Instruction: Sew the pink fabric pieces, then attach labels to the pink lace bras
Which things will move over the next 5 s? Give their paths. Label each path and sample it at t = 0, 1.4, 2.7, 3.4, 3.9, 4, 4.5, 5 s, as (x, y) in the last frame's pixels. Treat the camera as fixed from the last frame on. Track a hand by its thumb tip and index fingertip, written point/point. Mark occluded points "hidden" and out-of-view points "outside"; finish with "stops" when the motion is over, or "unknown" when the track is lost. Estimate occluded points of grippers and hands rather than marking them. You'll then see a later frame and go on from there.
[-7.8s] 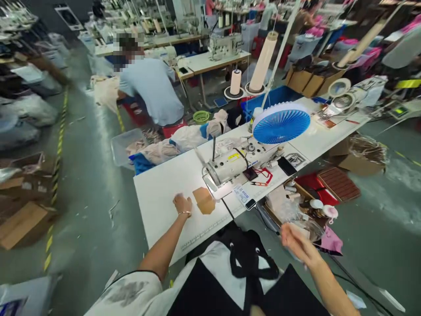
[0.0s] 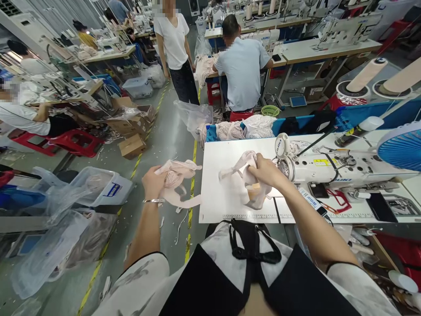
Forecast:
pale pink lace bra: (176, 179) (219, 172) (223, 180) (190, 147) (204, 139) (201, 138) (232, 148) (232, 183)
pale pink lace bra: (253, 180) (233, 202) hidden hidden hidden hidden hidden hidden
left hand: (169, 169)/(166, 170) (209, 170)/(215, 169) (212, 167)/(207, 168) (180, 138)/(186, 131) (195, 129)/(200, 125) (200, 128)/(205, 121) (221, 127)/(221, 122) (229, 174)/(227, 176)
right hand: (251, 166)/(253, 162) (240, 191)/(232, 185) (223, 201)/(214, 193) (236, 186)/(236, 173) (222, 192)/(227, 165) (226, 188)/(227, 167) (235, 194)/(233, 184) (245, 215)/(241, 213)

